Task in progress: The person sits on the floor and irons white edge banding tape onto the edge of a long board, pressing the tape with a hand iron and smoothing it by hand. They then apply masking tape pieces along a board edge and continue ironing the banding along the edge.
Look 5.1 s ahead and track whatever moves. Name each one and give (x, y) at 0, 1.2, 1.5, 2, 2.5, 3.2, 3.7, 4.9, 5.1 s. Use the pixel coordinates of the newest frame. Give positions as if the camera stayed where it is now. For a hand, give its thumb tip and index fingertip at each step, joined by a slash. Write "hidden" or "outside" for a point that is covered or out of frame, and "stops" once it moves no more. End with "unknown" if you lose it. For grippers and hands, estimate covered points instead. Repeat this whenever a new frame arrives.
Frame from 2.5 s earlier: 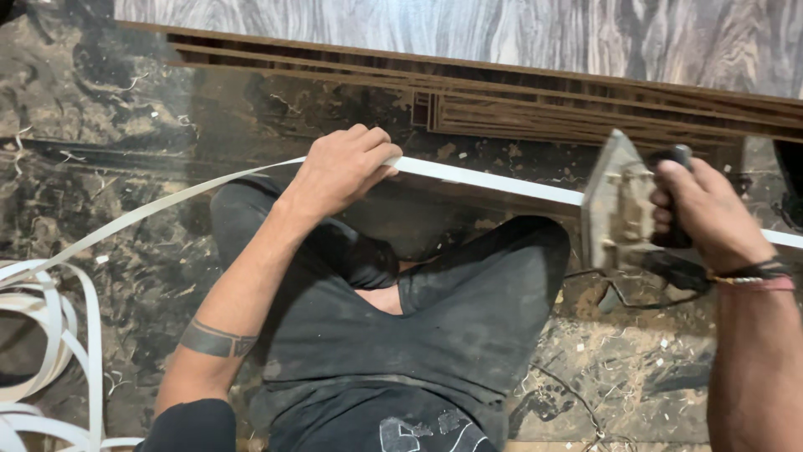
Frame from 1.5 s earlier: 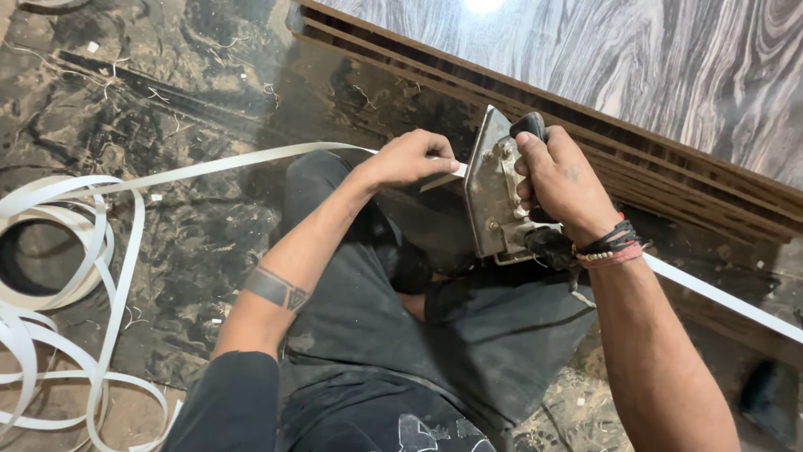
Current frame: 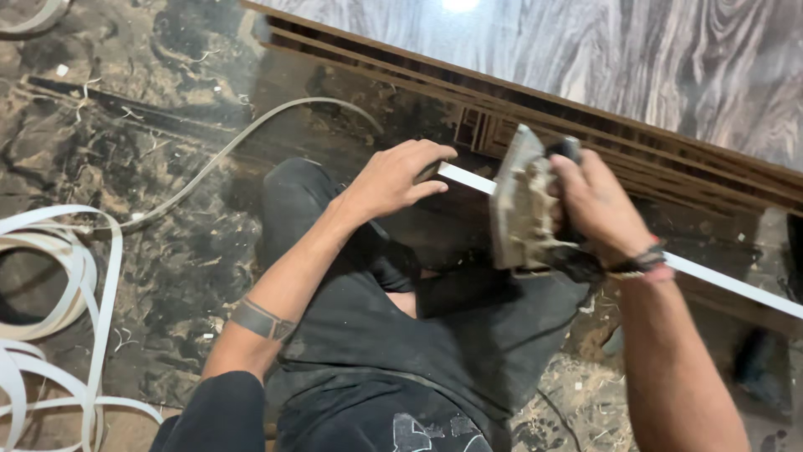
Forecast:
hand iron: (532, 201) (560, 212) (554, 213) (746, 362) (579, 349) (586, 312) stops
red-brown striped board with white edge: (715, 286) (706, 278) (715, 281) (711, 280) (689, 279) (689, 278) (671, 264) (645, 260) (679, 272)
left hand: (441, 188)/(448, 157) (440, 180)/(442, 163) (441, 181)/(443, 165) (434, 179)/(440, 164) (432, 182)/(438, 169) (420, 179)/(426, 164) (428, 182)/(431, 168) (485, 212)/(484, 163) (468, 207)/(478, 170)
right hand: (556, 159)/(555, 173) (570, 168)/(571, 177) (558, 174)/(564, 183) (710, 344)/(736, 355) (582, 318)/(583, 322) (767, 294)/(756, 293) (543, 206)/(568, 163) (651, 225)/(643, 213) (535, 190)/(537, 168)

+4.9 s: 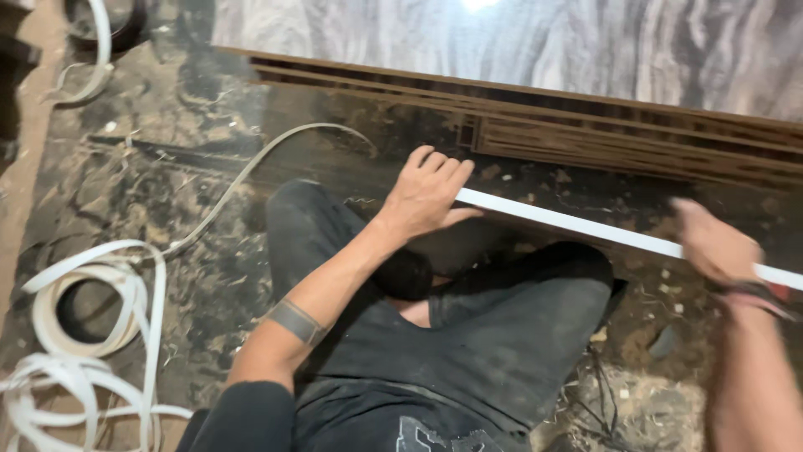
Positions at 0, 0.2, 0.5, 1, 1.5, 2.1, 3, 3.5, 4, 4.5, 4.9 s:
red-brown striped board with white edge: (665, 251) (702, 263) (732, 270) (612, 241) (430, 210) (461, 211) (448, 196) (446, 196) (416, 196) (385, 193) (391, 193)
flat metal scraper blade: hidden hidden hidden hidden hidden hidden hidden hidden (617, 391) (568, 205) (569, 182)
left hand: (478, 214)/(469, 165) (462, 211)/(466, 172) (452, 208)/(457, 167) (450, 199)/(451, 177) (263, 182)/(256, 161) (413, 204)/(403, 172) (435, 212)/(427, 167) (462, 218)/(461, 174) (550, 243)/(557, 206) (564, 211)/(592, 186) (580, 177)/(601, 170)
right hand: (679, 210)/(671, 198) (533, 186)/(536, 162) (531, 235)/(547, 180) (625, 255)/(641, 225) (608, 211)/(629, 186) (625, 222)/(641, 198) (534, 371)/(537, 369) (488, 393)/(505, 387) (598, 379)/(614, 381) (596, 213)/(598, 200) (786, 253)/(741, 238)

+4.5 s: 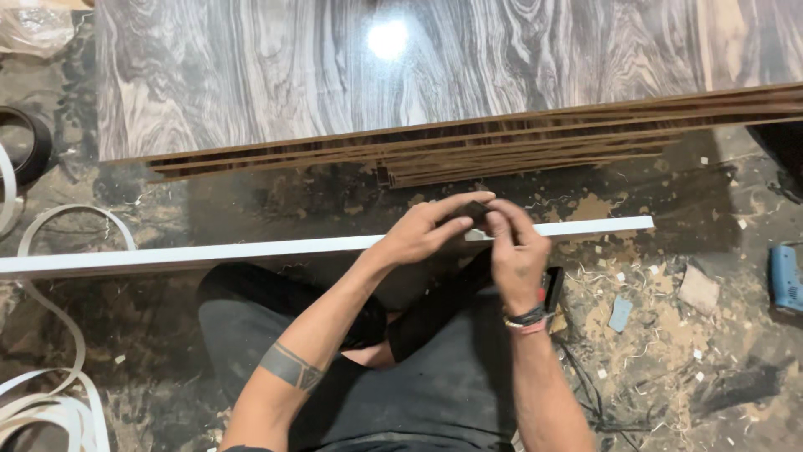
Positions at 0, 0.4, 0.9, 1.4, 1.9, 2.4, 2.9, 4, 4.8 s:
red-brown striped board with white edge: (301, 251) (313, 248) (297, 257) (300, 255) (367, 249) (352, 247) (292, 248) (260, 249) (294, 249)
flat metal scraper blade: (470, 216) (456, 198) (364, 198) (386, 195) (573, 178) (492, 206) (442, 183) (459, 183) (548, 176)
left hand: (466, 223)/(484, 194) (462, 191)/(479, 180) (421, 228)/(437, 228) (452, 234)/(450, 229) (647, 221)/(632, 218) (511, 189)/(519, 177) (440, 184)/(444, 168) (279, 252)/(249, 235) (329, 255)/(303, 239)
right hand: (497, 216)/(496, 205) (669, 205)/(633, 203) (680, 213)/(637, 206) (676, 213)/(634, 208) (673, 219)/(643, 201) (672, 203)/(647, 189) (446, 179)/(440, 157) (407, 227)/(398, 222) (497, 215)/(483, 217)

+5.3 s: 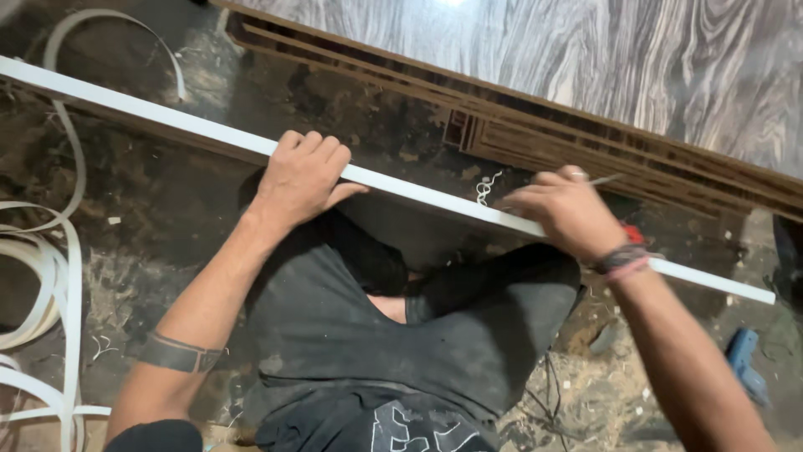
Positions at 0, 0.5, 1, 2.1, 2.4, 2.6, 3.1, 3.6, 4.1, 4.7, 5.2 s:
red-brown striped board with white edge: (370, 183) (370, 185) (379, 187) (501, 219) (513, 219) (491, 213) (425, 192) (408, 185) (504, 225) (621, 274) (732, 301)
flat metal scraper blade: (596, 182) (587, 187) (482, 146) (638, 197) (463, 126) (451, 131) (310, 73) (279, 60) (448, 174) (576, 222) (661, 240)
left hand: (363, 190)/(335, 165) (365, 190)/(339, 162) (358, 186)/(331, 160) (251, 147)/(176, 87) (260, 148)/(193, 102) (264, 148)/(199, 99) (268, 149)/(206, 99) (264, 151)/(169, 86) (264, 151)/(218, 114) (400, 180)/(366, 145) (523, 215)/(521, 178)
right hand: (531, 214)/(513, 208) (518, 213)/(500, 207) (410, 179)/(400, 174) (559, 220)/(540, 214) (397, 164)/(386, 167) (364, 154)/(363, 157) (227, 109)/(225, 110) (195, 98)/(197, 101) (359, 186)/(364, 166) (485, 222)/(491, 202) (617, 258)/(624, 238)

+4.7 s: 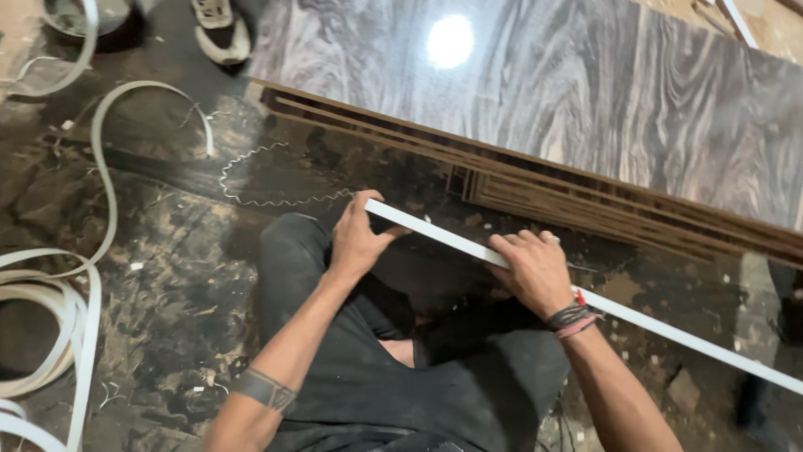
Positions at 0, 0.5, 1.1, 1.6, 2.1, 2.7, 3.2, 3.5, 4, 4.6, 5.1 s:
red-brown striped board with white edge: (621, 316) (738, 341) outside outside outside outside outside outside outside outside outside
flat metal scraper blade: (575, 266) (658, 284) (747, 303) (749, 326) (705, 338) (797, 419) (648, 425) (627, 408) (606, 383) hidden hidden
grey wood-grain board with raw edge: (565, 94) (565, 94) (565, 94) (565, 94) (565, 94) (565, 94) (565, 94) (565, 94) (565, 94) (598, 100) (565, 95)
left hand: (409, 228)/(378, 197) (525, 260)/(521, 225) (591, 226)/(566, 212) (576, 238)/(567, 219) (608, 292)/(605, 278) (601, 324)/(607, 302) (533, 289)/(541, 276) (548, 319)/(553, 313) (582, 332)/(595, 326) (549, 173)/(574, 126) (541, 149)/(567, 128)
right hand: (489, 266)/(494, 248) (618, 301)/(623, 282) (674, 291)/(681, 257) (675, 290)/(675, 270) (641, 304)/(642, 284) (722, 384)/(715, 366) (654, 422)/(655, 407) (633, 410)/(638, 392) (609, 385)/(611, 376) (584, 325)/(597, 332) (605, 178)/(607, 139)

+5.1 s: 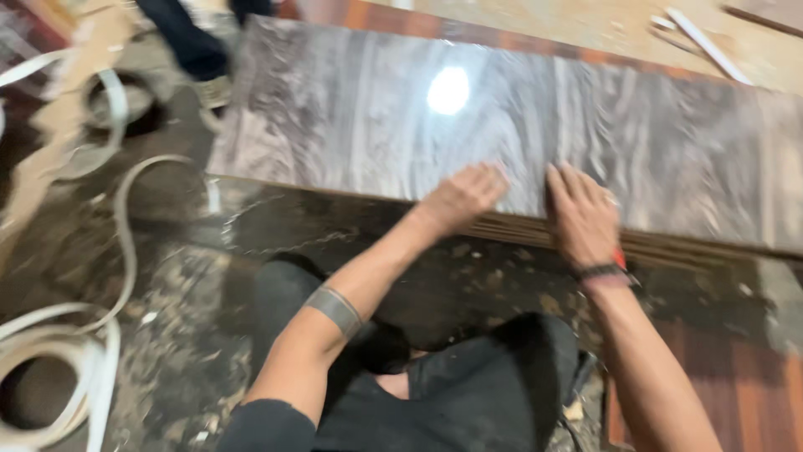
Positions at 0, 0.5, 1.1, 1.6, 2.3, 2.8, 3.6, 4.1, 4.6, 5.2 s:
grey wood-grain board with raw edge: (527, 136) (507, 180) (463, 281) (455, 270) (438, 280) (412, 274) (465, 276) (433, 262) (428, 255) (419, 269)
left hand: (491, 189)/(510, 169) (471, 194)/(462, 195) (401, 287)/(396, 279) (405, 282)/(396, 270) (433, 291)/(432, 270) (393, 279)/(387, 267) (473, 293)/(463, 275) (475, 286)/(466, 270) (473, 284)/(468, 266) (465, 291)/(451, 279)
right hand: (561, 209)/(554, 174) (637, 252)/(625, 219) (508, 317)/(500, 296) (488, 301)/(486, 280) (451, 294)/(465, 267) (426, 281)/(428, 277) (534, 314)/(542, 302) (474, 445)/(478, 435) (445, 444)/(454, 442) (552, 405)/(551, 388)

